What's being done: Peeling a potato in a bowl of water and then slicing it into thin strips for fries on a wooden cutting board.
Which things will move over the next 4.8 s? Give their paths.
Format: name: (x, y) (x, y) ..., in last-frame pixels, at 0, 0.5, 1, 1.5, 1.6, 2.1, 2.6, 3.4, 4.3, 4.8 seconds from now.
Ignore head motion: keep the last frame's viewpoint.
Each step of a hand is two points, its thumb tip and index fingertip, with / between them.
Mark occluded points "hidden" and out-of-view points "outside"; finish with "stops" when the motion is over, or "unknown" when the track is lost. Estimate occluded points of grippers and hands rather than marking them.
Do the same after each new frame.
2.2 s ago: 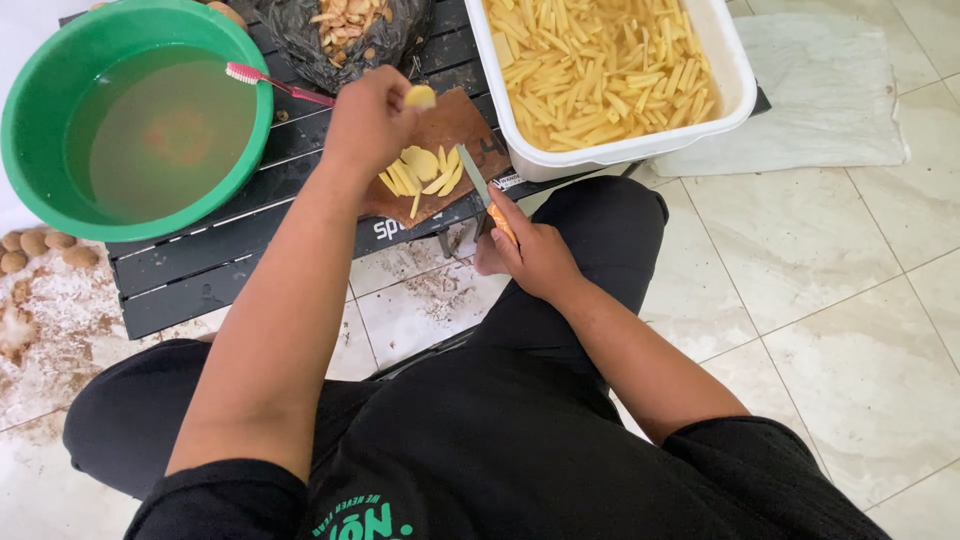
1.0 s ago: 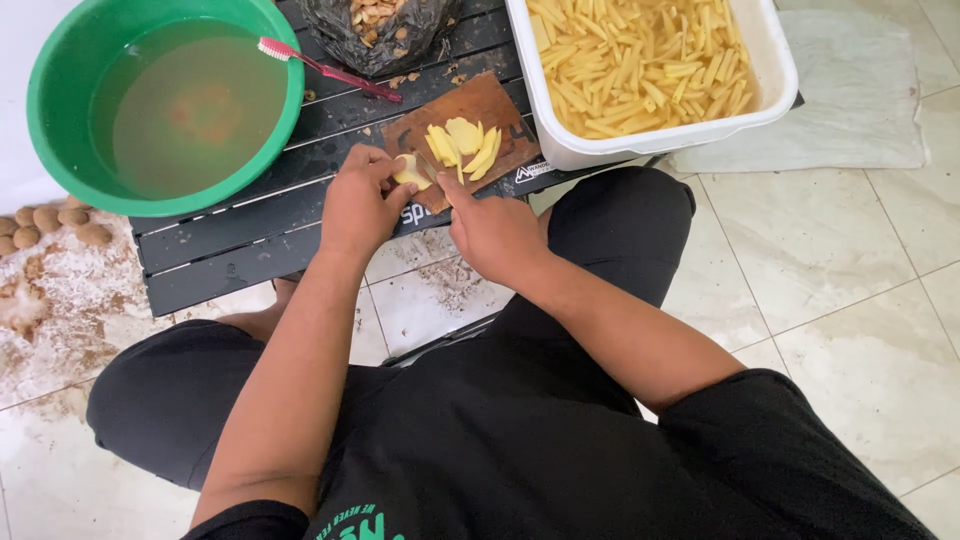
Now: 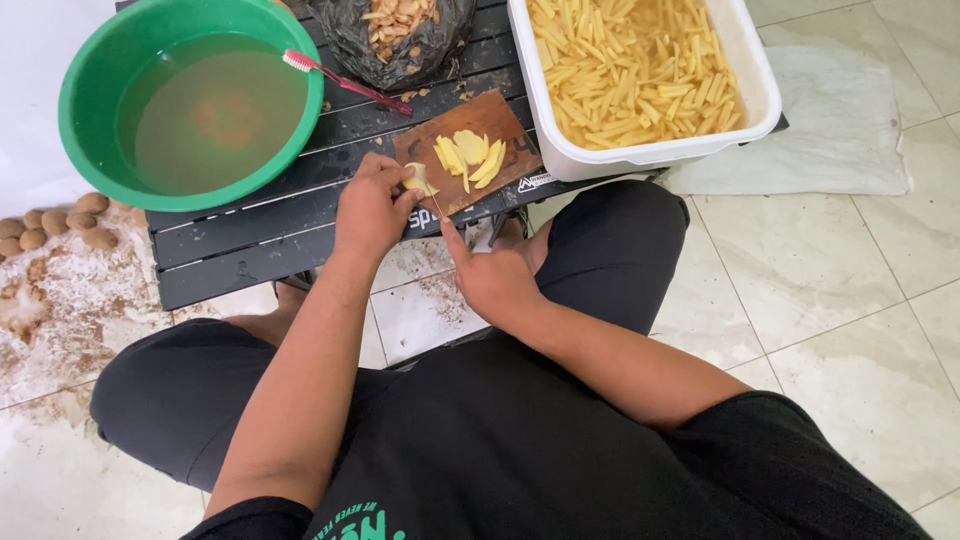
orange-handled knife: (437, 208) (438, 194) (420, 181) (420, 184) (422, 191) (430, 188) (414, 185) (414, 186) (433, 197) (420, 190)
right hand: (465, 271)/(448, 220) (463, 245)/(451, 203) (433, 231)/(427, 191) (441, 234)/(427, 187) (446, 246)/(431, 201) (456, 241)/(446, 197) (429, 242)/(421, 219) (430, 241)/(422, 194) (455, 246)/(447, 205) (439, 241)/(431, 198)

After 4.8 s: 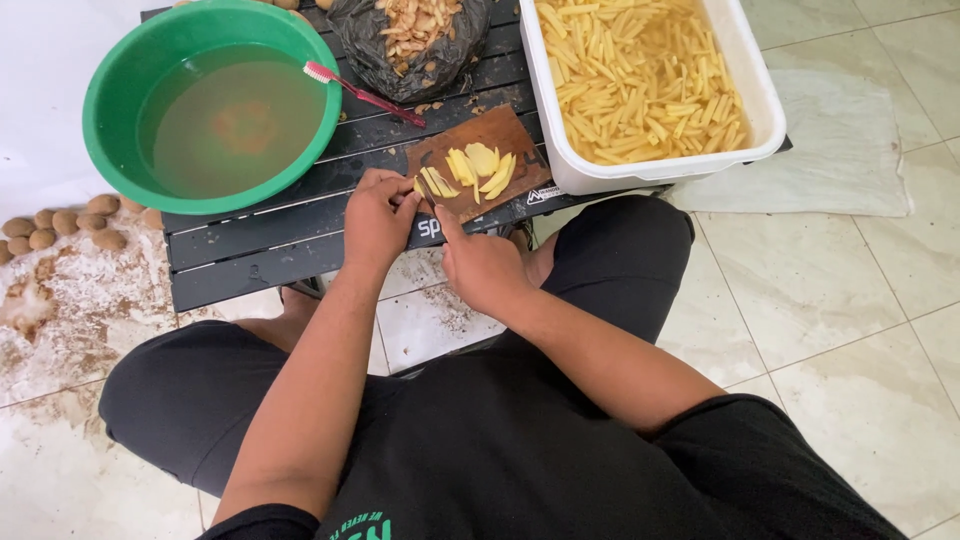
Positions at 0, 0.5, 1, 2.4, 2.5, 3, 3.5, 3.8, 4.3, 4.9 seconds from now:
orange-handled knife: (432, 198) (507, 198) (708, 118) (618, 159) (610, 169) (636, 144) (654, 130) (682, 98) (743, 90) (724, 27)
wooden cutting board: (477, 165) (469, 173) (435, 207) (585, 84) (599, 84) (612, 113) (591, 129) (591, 128) (457, 148) (442, 197)
peeled potato slice: (425, 185) (427, 190) (406, 231) (551, 117) (568, 116) hidden hidden hidden hidden hidden
pile of cut potato strips: (482, 168) (482, 168) (456, 197) (618, 67) (632, 68) (642, 96) (656, 89) hidden hidden hidden
left hand: (414, 192)/(411, 179) (396, 228)/(381, 204) (386, 275)/(376, 281) (521, 163)/(527, 177) (534, 161)/(540, 175) (549, 177)/(554, 193) (526, 193)/(535, 208) (521, 193)/(525, 213) (386, 230)/(397, 239) (374, 276)/(367, 275)
right hand: (449, 249)/(442, 207) (518, 236)/(517, 190) (723, 155)/(714, 132) (670, 205)/(658, 174) (660, 201)/(644, 174) (683, 177)/(663, 157) (696, 165)/(681, 151) (718, 137)/(706, 109) (768, 101)/(766, 91) (745, 43)/(742, 40)

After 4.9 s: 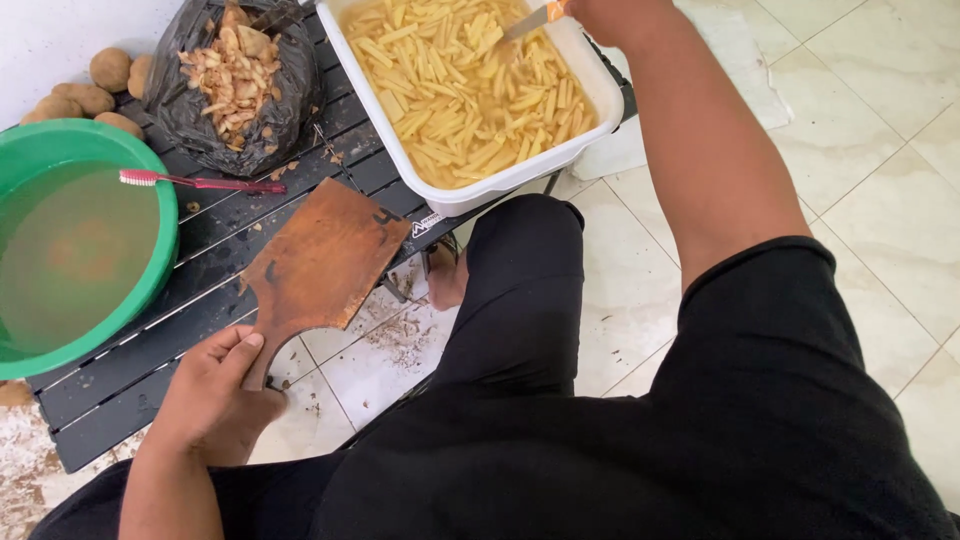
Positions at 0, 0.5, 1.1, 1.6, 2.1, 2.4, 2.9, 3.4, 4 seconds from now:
orange-handled knife: (543, 17) (541, 23) (261, 222) (290, 238) (291, 246) stops
red toothbrush: (202, 183) (202, 183) (202, 183) (202, 183) (202, 183) (202, 183) (202, 178) (221, 172) (157, 186)
small whole potato: (120, 125) (120, 125) (120, 125) (120, 125) (117, 111) (116, 102) (80, 285) (128, 282) (119, 286)
left hand: (272, 366)/(263, 368) (275, 324)/(257, 293) (209, 289)/(187, 314) (102, 165)/(90, 149) (131, 131)/(125, 119) (110, 98)/(85, 96) (88, 300)/(64, 293) (125, 288)/(117, 275) (115, 291)/(123, 285)
right hand: (565, 28)/(563, 24) (566, 11)/(563, 26) (303, 228)/(291, 215) (310, 217)/(306, 212) (323, 208)/(313, 205) (319, 211)/(309, 208) (268, 201)/(257, 188) (237, 169)/(236, 161) (180, 196)/(170, 181)

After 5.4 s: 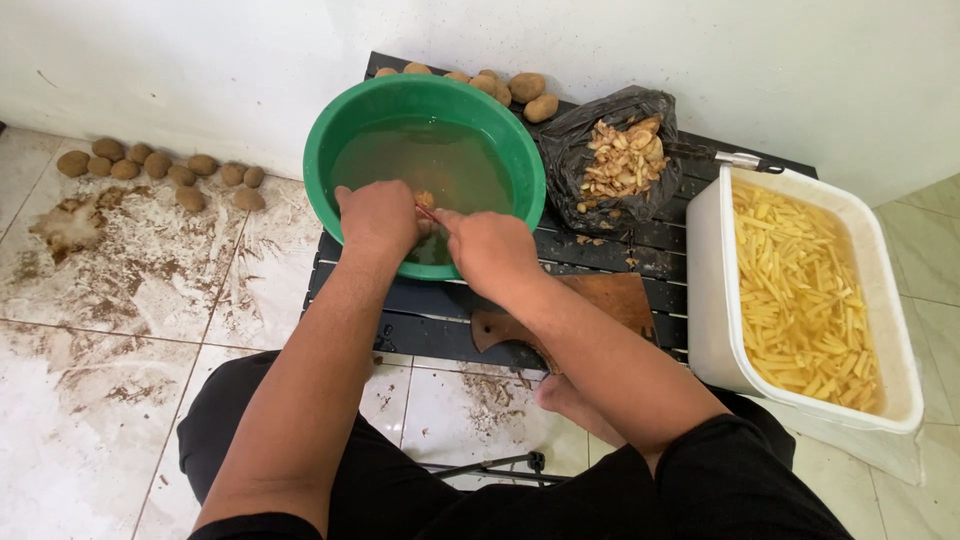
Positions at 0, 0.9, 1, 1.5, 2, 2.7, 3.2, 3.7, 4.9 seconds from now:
red toothbrush: (438, 219) (442, 208) (437, 207) (442, 218) (449, 214) (450, 217) (450, 218) (448, 218) (458, 234)
left hand: (418, 221)/(401, 217) (425, 221)/(404, 218) (418, 214)/(407, 217) (427, 221)/(410, 221) (445, 234)/(416, 221) (442, 239)/(408, 205) (449, 235)/(407, 207) (444, 238)/(406, 212) (440, 236)/(404, 213)
right hand: (456, 236)/(441, 218) (461, 226)/(447, 213) (456, 230)/(443, 218) (468, 241)/(454, 230) (462, 228)/(451, 213) (472, 240)/(459, 220) (468, 239)/(462, 229) (457, 235)/(463, 241) (467, 266)/(481, 274)

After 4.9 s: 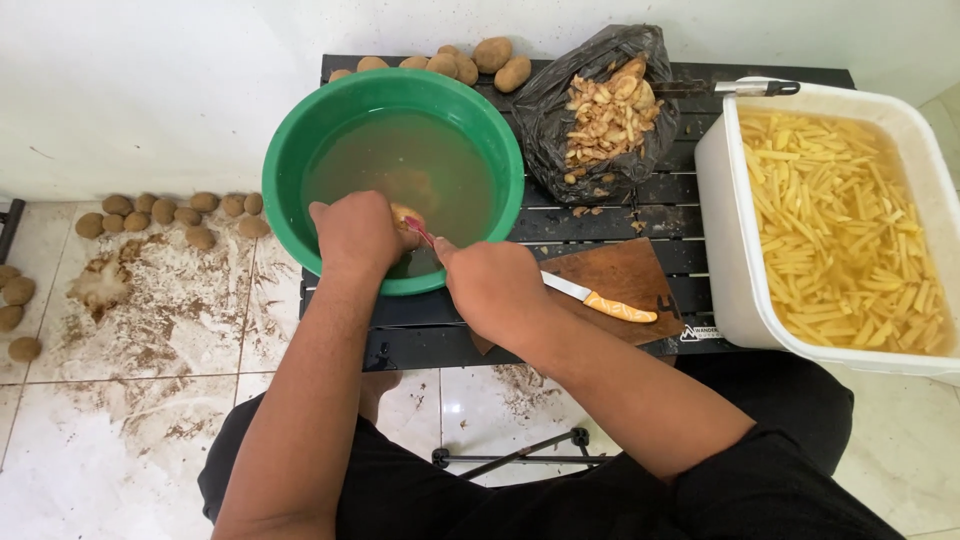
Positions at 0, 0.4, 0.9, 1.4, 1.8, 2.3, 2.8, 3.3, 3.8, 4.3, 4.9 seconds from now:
red toothbrush: (430, 240) (423, 224) (414, 229) (426, 219) (423, 222) (444, 238) (431, 222) (423, 224) (435, 228) stops
right hand: (443, 274)/(461, 278) (436, 250)/(451, 260) (420, 254)/(432, 249) (430, 240)/(437, 220) (428, 243)/(443, 252) (450, 261)/(467, 278) (436, 249)/(458, 266) (431, 247)/(459, 268) (438, 238)/(458, 259) (435, 237)/(454, 258) (447, 242)/(457, 258)

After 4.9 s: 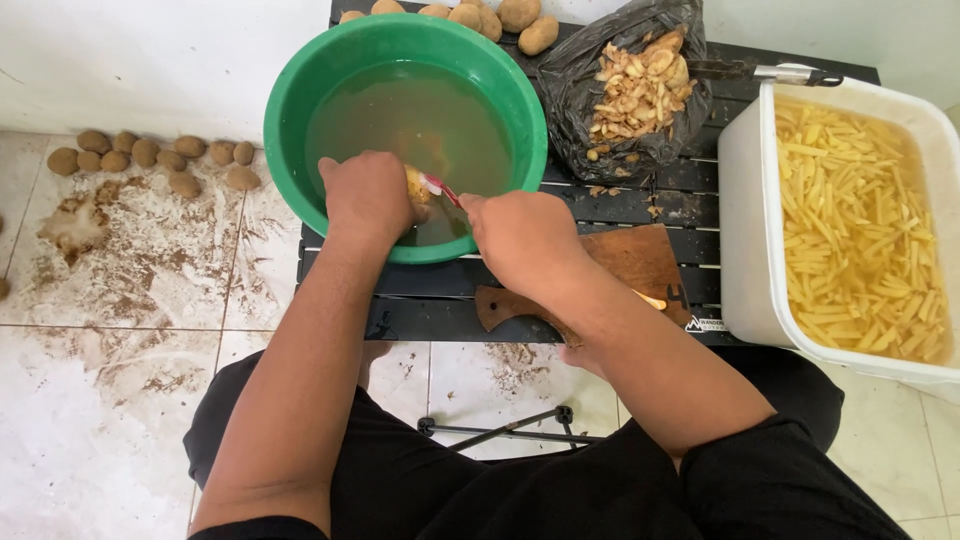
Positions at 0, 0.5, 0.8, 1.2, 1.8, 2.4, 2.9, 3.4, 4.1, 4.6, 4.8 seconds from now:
red toothbrush: (453, 197) (449, 192) (445, 186) (430, 198) (439, 197) (428, 186) (424, 183) (430, 179) (425, 187) (429, 179) (430, 180)
small whole potato: (415, 186) (413, 184) (412, 177) (401, 181) stops
left hand: (419, 215)/(390, 186) (423, 211)/(390, 181) (430, 211)/(399, 162) (422, 210)/(387, 168) (420, 209)/(385, 174) (426, 203)/(375, 174) (428, 203)/(375, 174) (418, 190)/(376, 170) (415, 191)/(375, 169) (424, 196)/(375, 168) (421, 196)/(375, 165)
right hand: (463, 209)/(471, 227) (461, 212)/(484, 238) (461, 213)/(476, 225) (449, 225)/(467, 236) (460, 225)/(464, 230) (438, 209)/(463, 234) (425, 207)/(455, 231) (432, 210)/(452, 232) (438, 224)/(452, 246) (437, 201)/(459, 228) (430, 198)/(458, 225)

